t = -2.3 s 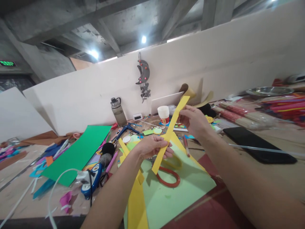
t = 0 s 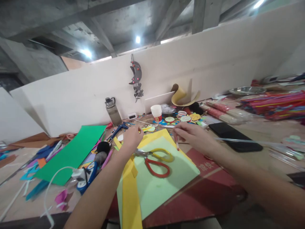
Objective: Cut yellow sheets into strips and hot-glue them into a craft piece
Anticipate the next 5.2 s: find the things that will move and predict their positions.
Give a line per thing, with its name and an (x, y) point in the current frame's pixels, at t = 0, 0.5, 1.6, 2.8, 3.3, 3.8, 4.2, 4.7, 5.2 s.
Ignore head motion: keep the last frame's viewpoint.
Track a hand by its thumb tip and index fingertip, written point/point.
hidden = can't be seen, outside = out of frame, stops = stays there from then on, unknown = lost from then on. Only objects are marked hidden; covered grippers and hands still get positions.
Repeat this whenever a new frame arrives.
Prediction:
long yellow strip: (142, 130) (150, 135) (149, 138) stops
blue hot glue gun: (202, 138) (200, 138) hidden (160, 137) (160, 138) (160, 138) (162, 135) stops
left hand: (140, 130)/(140, 131) (147, 137)/(147, 138) (147, 140)/(148, 142) (146, 143)/(148, 143) (146, 143)/(148, 142) (146, 143)/(149, 141) stops
right hand: (175, 130)/(176, 136) (198, 146)/(208, 146) unknown

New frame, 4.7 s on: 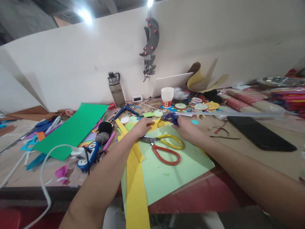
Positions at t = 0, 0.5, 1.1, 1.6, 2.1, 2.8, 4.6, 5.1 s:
blue hot glue gun: (173, 118) (173, 118) (173, 117) (173, 117) (172, 120) (169, 122) (197, 104) (224, 126)
right hand: (172, 125)/(174, 121) (173, 124)/(174, 120) (173, 123)/(175, 119) (173, 123)/(175, 119) (172, 127)/(173, 124) (171, 127)/(172, 125) (190, 112)/(193, 113) (216, 128)/(217, 132)

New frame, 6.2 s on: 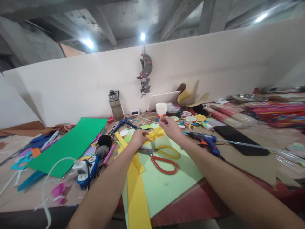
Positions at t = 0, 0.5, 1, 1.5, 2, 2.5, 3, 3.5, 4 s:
long yellow strip: (154, 132) (154, 132) (155, 130) (156, 129) (160, 124) (161, 125) (159, 127) (152, 128) (155, 128)
left hand: (149, 138)/(149, 134) (150, 134)/(151, 132) (153, 133)/(149, 137) (153, 132)/(155, 132) (157, 127)/(158, 131) (157, 132)/(157, 136) (157, 133)/(154, 138) (153, 133)/(149, 137) (155, 134)/(151, 137)
right hand: (160, 122)/(160, 122) (156, 128)/(161, 120) (159, 127)/(159, 122) (162, 128)/(158, 117) (165, 118)/(163, 120) (159, 128)/(158, 125) (161, 122)/(165, 126) (170, 112)/(166, 118) (161, 122)/(161, 126)

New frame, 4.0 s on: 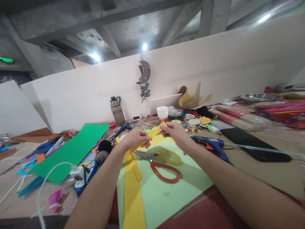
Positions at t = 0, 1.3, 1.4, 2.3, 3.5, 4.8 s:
long yellow strip: (154, 132) (161, 126) (161, 124) (157, 129) (133, 123) (129, 145)
left hand: (154, 138)/(150, 142) (144, 137)/(143, 140) (141, 131)/(139, 134) (157, 130)/(156, 130) (138, 121)/(138, 121) (151, 130)/(151, 127)
right hand: (160, 125)/(160, 130) (173, 114)/(175, 120) (174, 114)/(175, 120) unknown

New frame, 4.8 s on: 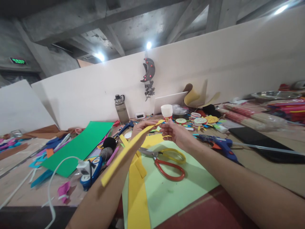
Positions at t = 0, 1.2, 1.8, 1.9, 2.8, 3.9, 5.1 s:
long yellow strip: (133, 141) (155, 155) (164, 156) (163, 146) (144, 124) (141, 120) (149, 136)
left hand: (156, 127)/(156, 124) (165, 131)/(162, 135) (169, 142)/(163, 144) (164, 133)/(159, 136) (140, 117)/(141, 120) (148, 120)/(147, 119) (141, 127)/(138, 132)
right hand: (168, 119)/(162, 127) (169, 117)/(169, 128) (174, 113)/(171, 122) (170, 116)/(163, 126) (159, 137)/(160, 142) (160, 132)/(156, 134) (156, 143)/(155, 137)

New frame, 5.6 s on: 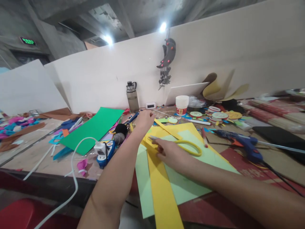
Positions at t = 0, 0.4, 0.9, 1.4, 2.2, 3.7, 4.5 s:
narrow yellow strip: (149, 144) (165, 110) (169, 115) (168, 107) (163, 111) (168, 107) (172, 105)
left hand: (156, 114)/(155, 118) (165, 107)/(162, 111) (174, 112)/(170, 112) (172, 110)/(172, 109) (167, 107)/(168, 108) (172, 112)/(167, 113) (174, 114)/(171, 118)
right hand: (159, 152)/(151, 144) (180, 122)/(178, 123) (174, 126)/(172, 125) (171, 122)/(173, 116) (172, 124)/(175, 125) (171, 125)/(174, 127) (179, 115)/(176, 119)

